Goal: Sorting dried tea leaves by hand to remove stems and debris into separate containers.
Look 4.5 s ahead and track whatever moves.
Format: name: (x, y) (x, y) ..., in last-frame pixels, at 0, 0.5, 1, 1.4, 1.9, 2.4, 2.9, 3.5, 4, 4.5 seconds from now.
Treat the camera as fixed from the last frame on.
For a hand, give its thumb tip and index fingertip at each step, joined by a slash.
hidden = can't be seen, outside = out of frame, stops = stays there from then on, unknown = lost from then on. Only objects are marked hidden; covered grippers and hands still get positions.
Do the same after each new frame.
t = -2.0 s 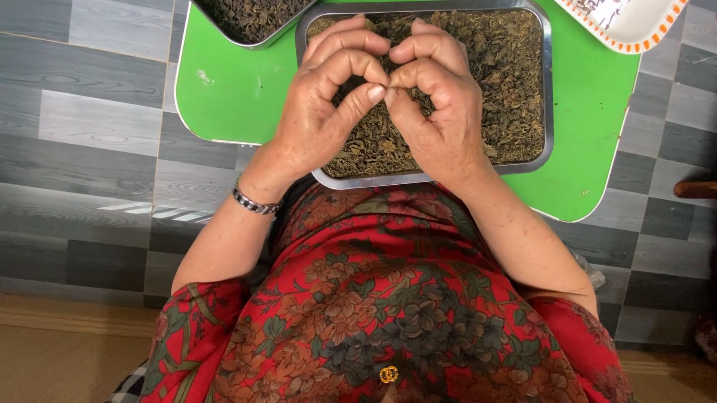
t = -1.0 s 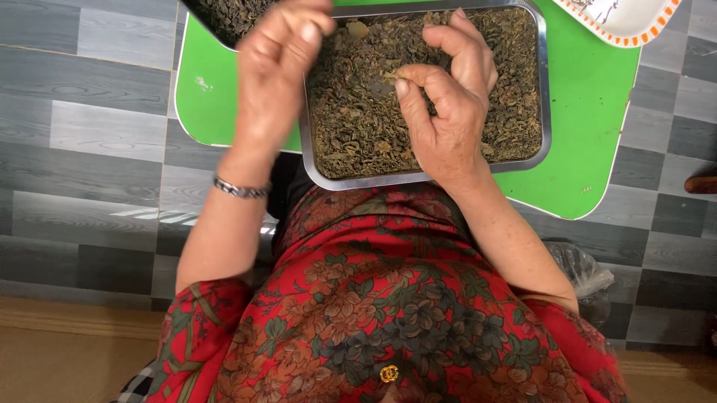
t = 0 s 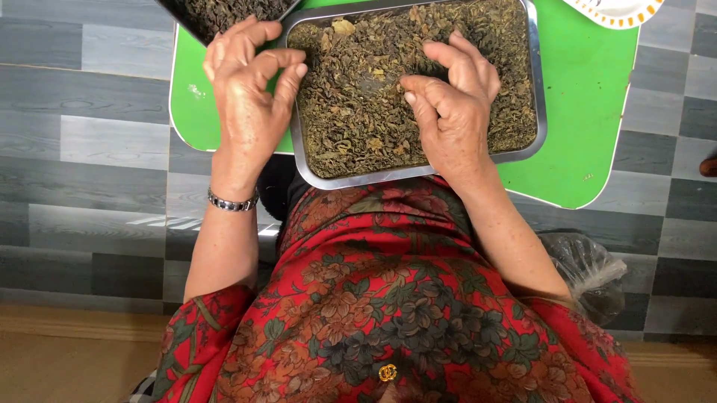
left hand: (306, 65)/(302, 57) (346, 93)/(372, 83) (378, 96)/(372, 95) (390, 119)/(393, 97) (384, 74)/(386, 80) (348, 96)/(353, 81) (324, 114)/(352, 110) (333, 92)/(347, 82) (319, 119)/(349, 106) (315, 112)/(344, 89)
right hand: (406, 89)/(403, 81) (421, 99)/(416, 93) (418, 103)/(417, 95) (419, 104)/(418, 94) (418, 104)/(417, 94) (416, 105)/(416, 94) (414, 108)/(391, 114) (421, 115)/(397, 110) (392, 117)/(379, 96) (364, 147)/(384, 96)

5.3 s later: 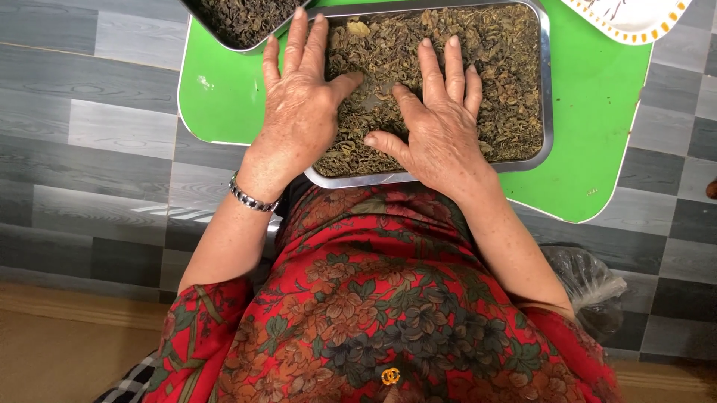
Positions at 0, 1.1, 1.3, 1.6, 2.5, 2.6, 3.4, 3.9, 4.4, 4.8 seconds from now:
small dried tea leaf with stem: hidden hidden hidden hidden hidden hidden (387, 84) (391, 100) (395, 106) (398, 105)
left hand: (341, 98)/(360, 78) (351, 73)/(349, 70) (346, 76)/(354, 69) (348, 75)/(356, 73) (366, 76)/(366, 71) (375, 78)/(371, 69) (381, 81)/(385, 82) (391, 94)/(394, 103) (393, 106)/(398, 114) (392, 109)/(396, 110)
right hand: (365, 140)/(395, 87) (368, 141)/(395, 89) (368, 142)/(395, 89) (368, 141)/(394, 89) (369, 142)/(395, 90) (369, 143)/(395, 90) (385, 115)/(398, 93) (393, 94)/(396, 96) (404, 105)/(400, 100) (411, 103)/(404, 98)

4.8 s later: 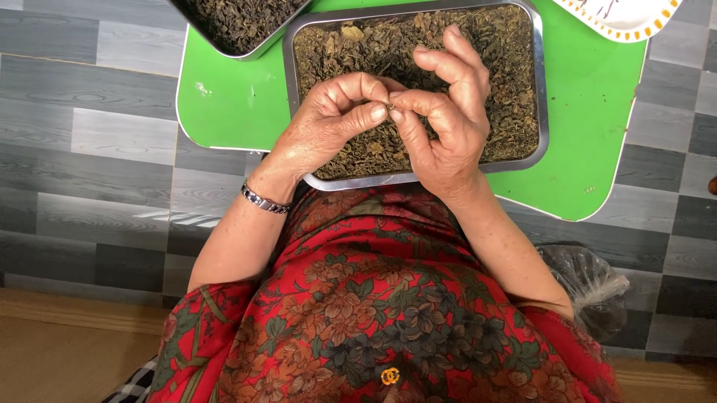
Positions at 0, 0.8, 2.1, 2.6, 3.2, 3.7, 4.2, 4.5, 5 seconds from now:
left hand: (383, 110)/(387, 111) (392, 114)/(400, 101) unknown
right hand: (401, 104)/(395, 99) (399, 113)/(396, 109) (412, 116)/(417, 114) (415, 121)/(418, 117) (415, 121)/(417, 118) (404, 111)/(397, 106) (373, 86)/(363, 90) (377, 74)/(367, 83) (376, 66)/(363, 81)

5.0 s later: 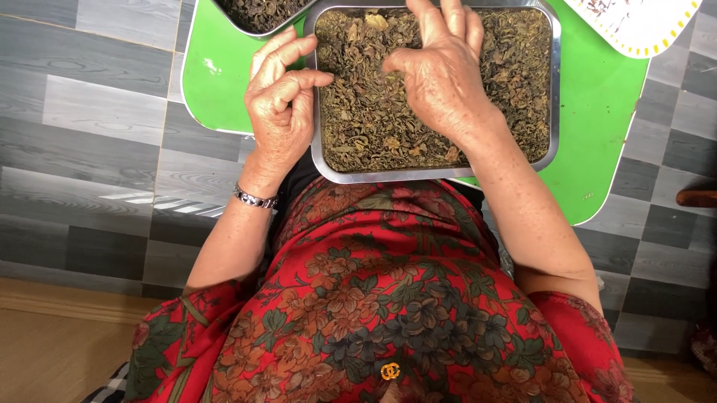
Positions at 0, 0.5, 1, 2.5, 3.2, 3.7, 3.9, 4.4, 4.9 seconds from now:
left hand: (311, 68)/(331, 79) (308, 69)/(332, 79) (309, 72)/(331, 79) (380, 74)/(378, 84) (391, 70)/(383, 69) (393, 82)/(377, 81) (379, 70)/(380, 63) (396, 71)/(396, 80) (406, 79)/(405, 83)
right hand: (400, 59)/(386, 73) (408, 67)/(395, 73) (417, 61)/(394, 70) (423, 90)/(410, 93) (421, 89)/(414, 89) (420, 87)/(415, 86) (421, 85)/(419, 78) (407, 77)/(403, 62) (423, 72)/(420, 75)

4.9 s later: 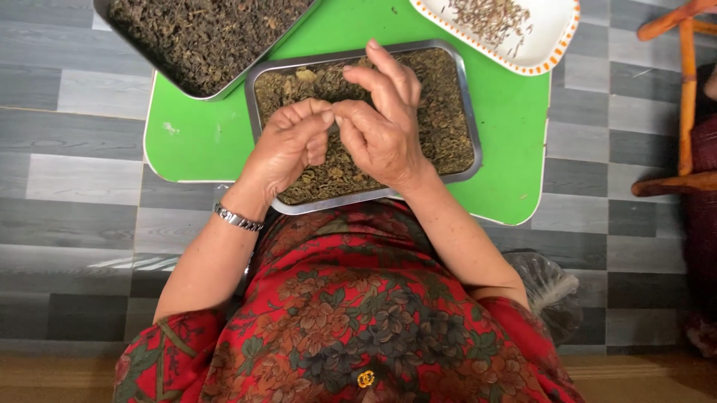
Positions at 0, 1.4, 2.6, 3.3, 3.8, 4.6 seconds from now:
left hand: (333, 114)/(332, 118) (236, 53)/(238, 59) (247, 107)/(250, 107) stops
right hand: (339, 107)/(338, 110) (364, 146)/(368, 144) (329, 125)/(321, 130) (320, 102)/(319, 95) (335, 119)/(326, 121) (318, 117)/(318, 119)

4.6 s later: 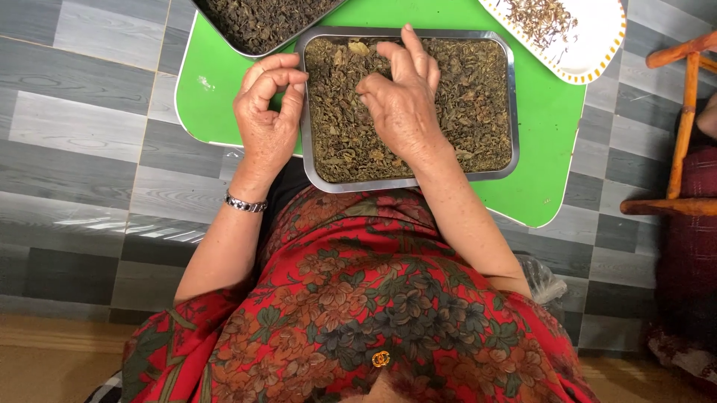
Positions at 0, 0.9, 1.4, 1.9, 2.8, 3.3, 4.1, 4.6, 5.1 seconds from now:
left hand: (299, 77)/(304, 77) (345, 89)/(343, 79) (388, 90)/(383, 79) (316, 82)/(314, 78) (323, 87)/(318, 85) stops
right hand: (364, 97)/(366, 98) (391, 84)/(390, 79) (397, 94)/(388, 82) (404, 108)/(384, 111) (392, 95)/(386, 105) (397, 101)/(388, 102) (384, 114)/(366, 100) (358, 118)/(346, 111) (359, 114)/(361, 111)

